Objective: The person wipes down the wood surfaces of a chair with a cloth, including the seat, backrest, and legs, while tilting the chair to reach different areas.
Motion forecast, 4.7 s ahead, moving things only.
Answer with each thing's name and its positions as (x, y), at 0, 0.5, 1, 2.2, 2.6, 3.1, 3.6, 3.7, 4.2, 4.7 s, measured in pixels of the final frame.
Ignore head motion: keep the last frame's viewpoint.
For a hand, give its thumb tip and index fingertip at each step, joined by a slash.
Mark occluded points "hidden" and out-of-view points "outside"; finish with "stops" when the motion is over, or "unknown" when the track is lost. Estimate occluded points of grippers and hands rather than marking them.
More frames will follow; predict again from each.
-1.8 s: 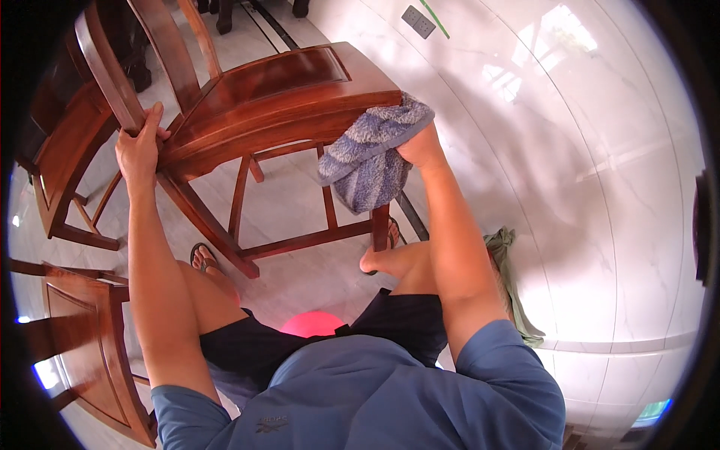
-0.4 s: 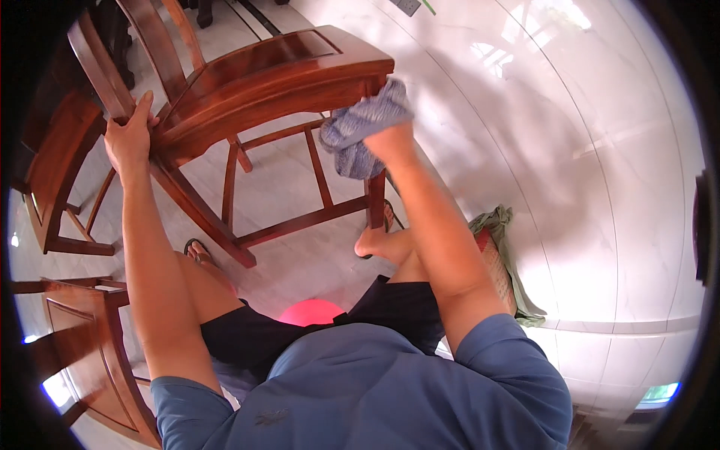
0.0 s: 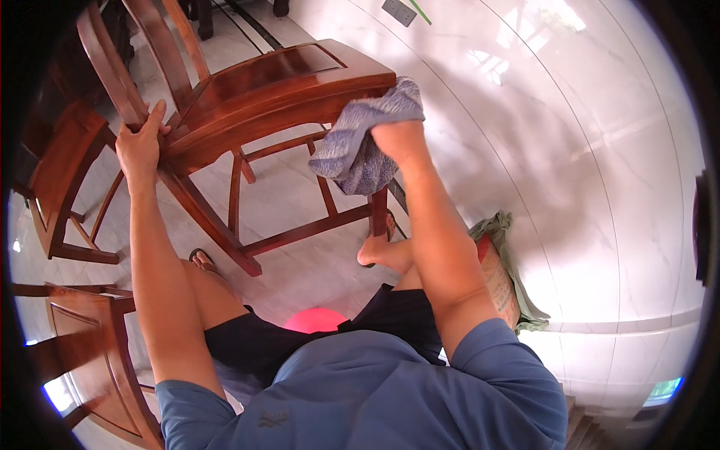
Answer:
reddish-brown wooden chair: (276, 96) (275, 99) (277, 98) (259, 93) (268, 95) (272, 88) (218, 91) (233, 95) (237, 73) (231, 87)
blue-grey striped cloth: (360, 141) (357, 150) (360, 160) (357, 182) (356, 158) (346, 163) (345, 179) (334, 188) (336, 217) (377, 252)
left hand: (163, 101)/(150, 109) (163, 102)/(151, 109) (165, 99)/(150, 105) (151, 107)/(139, 119) (154, 105)/(142, 117) (265, 77)/(247, 43) (352, 62)/(324, 51) (354, 67)/(326, 56) (351, 49)/(331, 35) (352, 57)/(327, 48)
right hand: (354, 112)/(359, 101) (362, 118)/(360, 110) (364, 128)/(363, 125) (349, 157)/(366, 141) (350, 114)/(352, 113) (333, 123)/(331, 108) (324, 159)/(334, 141) (320, 163)/(329, 149) (324, 208)/(335, 192) (363, 232)/(366, 223)

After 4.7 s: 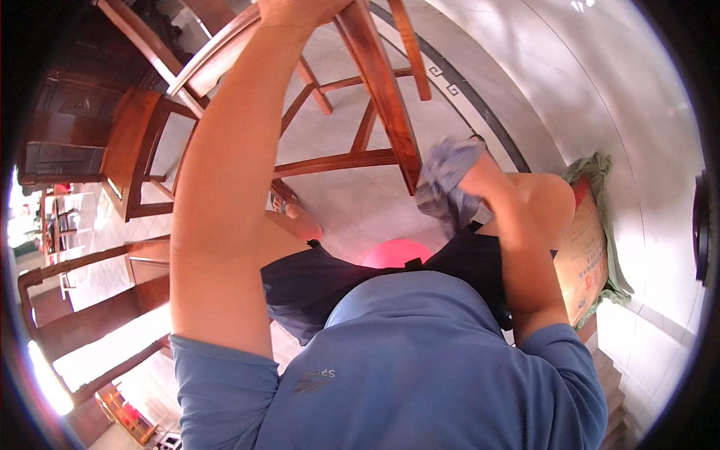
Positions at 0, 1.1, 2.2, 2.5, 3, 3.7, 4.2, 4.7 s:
reddish-brown wooden chair: (231, 45) (362, 9) (335, 8) (334, 20) (341, 7) (326, 19) (322, 17) (277, 28)
blue-grey striped cloth: (448, 182) (341, 93) (318, 103) (351, 91) (312, 101) (426, 62) (441, 71) (388, 72)
left hand: outside (308, 16)/(303, 7) (245, 34)/(276, 35) (251, 52)/(277, 47) (235, 33)/(263, 33) (208, 59)/(243, 53) (192, 48)/(228, 40) (195, 74)/(160, 74)
right hand: (430, 159)/(436, 149) (315, 111)/(323, 79) (292, 125)/(290, 92) (326, 83)/(332, 61) (282, 125)/(282, 92) (428, 41)/(430, 34) (434, 50)/(440, 41) (379, 58)/(379, 56)

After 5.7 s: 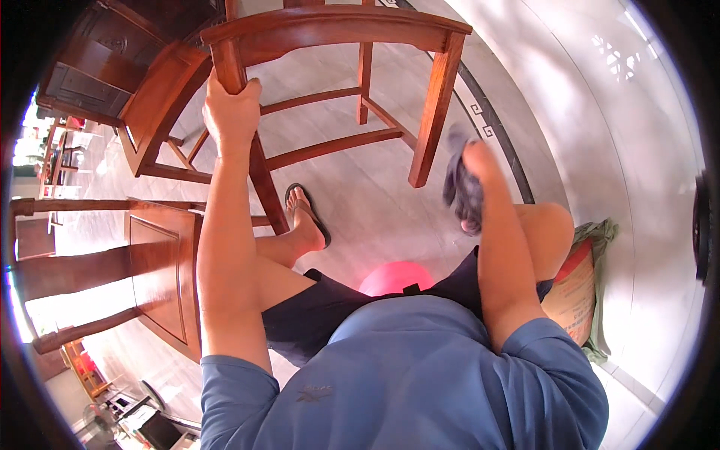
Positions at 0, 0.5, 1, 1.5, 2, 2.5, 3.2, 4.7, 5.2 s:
reddish-brown wooden chair: (332, 25) (319, 30) (319, 26) (379, 42) (416, 62) (410, 98) (407, 97) (402, 120) (407, 114)
blue-grey striped cloth: (461, 182) (428, 138) (435, 96) (485, 114) (504, 152) (505, 177) (498, 166) (394, 220) (371, 232)
left hand: (249, 83)/(228, 72) (247, 88)/(229, 76) (252, 81)/(237, 68) (298, 98)/(288, 94) (327, 105)/(316, 102) (325, 163)/(312, 155) (275, 151)/(309, 133) (286, 185)/(324, 174) (285, 175)/(319, 166)
right hand: (456, 143)/(458, 148) (419, 129)/(427, 123) (444, 61)/(442, 53) (480, 73)/(486, 67) (511, 109)/(519, 108) (511, 137)/(518, 132) (505, 128)/(516, 128) (411, 205)/(410, 204) (364, 225)/(356, 225)

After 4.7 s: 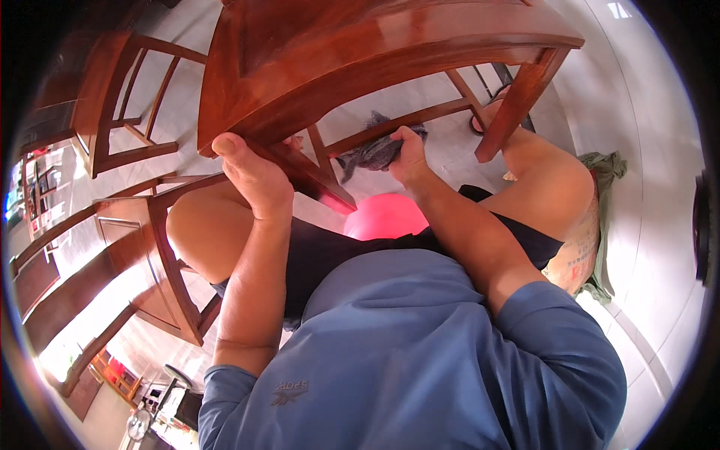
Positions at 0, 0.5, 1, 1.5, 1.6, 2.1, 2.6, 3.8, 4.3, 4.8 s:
reddish-brown wooden chair: (354, 28) (361, 21) (364, 36) (357, 31) (351, 31) (355, 26) (349, 25) (356, 21) (358, 38) (354, 13)
blue-grey striped cloth: (374, 148) (349, 166) (386, 144) (360, 167) (346, 162) (351, 167) (443, 102) (353, 135) hidden hidden
left hand: (207, 146)/(266, 114) (202, 135)/(260, 106) (211, 157)/(263, 116) (202, 134)/(263, 110) (202, 135)/(262, 111) (210, 139)/(259, 109) (201, 133)/(261, 106) (217, 144)/(270, 120) (296, 167)/(280, 154) (290, 135)/(282, 126)
right hand: (392, 130)/(390, 129) (339, 159)/(330, 161) (314, 151)/(331, 155) (355, 129)/(341, 149) (339, 141)/(327, 159) (361, 123)/(342, 133) (463, 95)/(454, 90) (348, 59)/(344, 68) (323, 143)/(335, 136) (315, 123)/(318, 111)

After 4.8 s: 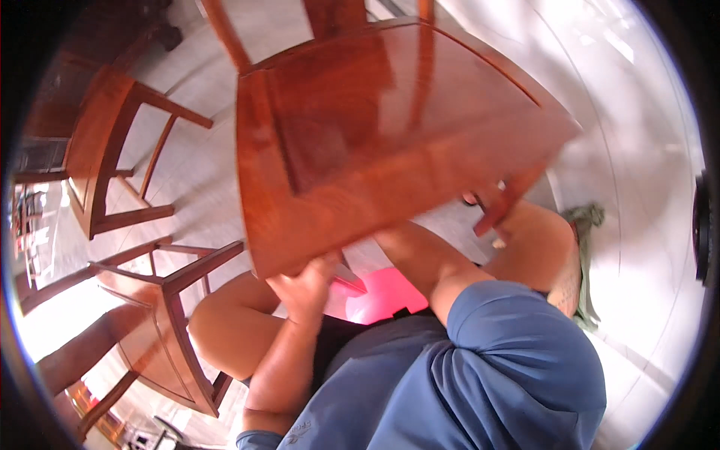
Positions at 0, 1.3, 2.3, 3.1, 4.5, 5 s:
reddish-brown wooden chair: (382, 118) (377, 91) (320, 94) (430, 137) (439, 153) (363, 150)
blue-grey striped cloth: hidden (550, 180) (557, 159) (563, 164) (543, 189) (464, 151)
left hand: (321, 244)/(311, 233) (215, 172)/(240, 158) (195, 114)/(206, 115) (569, 30)/(545, 17) unknown
right hand: (319, 204)/(322, 191) (531, 172)/(536, 159) (567, 153)/(554, 151) (587, 149)/(586, 134) (517, 222)/(522, 172) (426, 182)/(442, 139)

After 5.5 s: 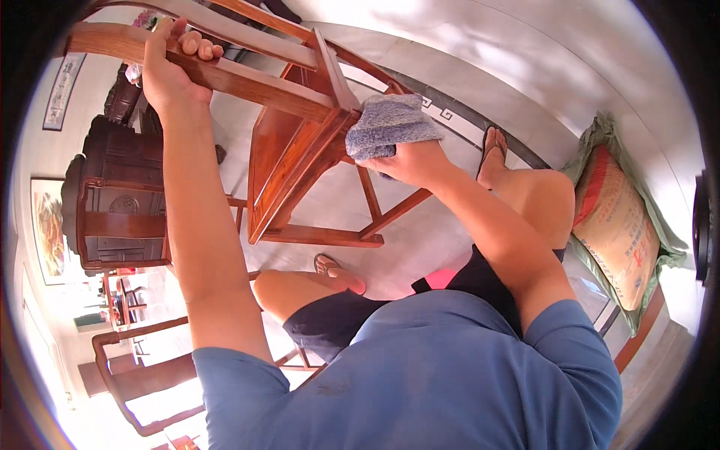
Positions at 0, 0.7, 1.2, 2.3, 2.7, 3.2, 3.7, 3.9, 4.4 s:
reddish-brown wooden chair: (292, 146) (256, 137) (258, 114) (265, 120) (266, 121) (272, 128) (265, 154) (256, 166) (248, 154)
blue-grey striped cloth: (389, 126) (342, 98) (315, 120) (337, 146) (386, 77) (355, 65) (388, 121) (387, 125) hidden
left hand: (170, 24)/(183, 25) (166, 34)/(172, 40) (187, 21)/(188, 29) (184, 14)/(182, 22) (173, 23)/(178, 30) (209, 49)/(219, 49) (242, 155)/(244, 157) (237, 158)/(236, 162) (229, 141)/(228, 150)
right hand: (365, 155)/(366, 122) (313, 124)/(316, 85) (272, 154)/(275, 134) (348, 84)/(323, 101) (364, 53)/(354, 56) (344, 81)/(358, 68) (351, 90)/(357, 73) (337, 80)/(345, 65) (323, 64)/(332, 48)

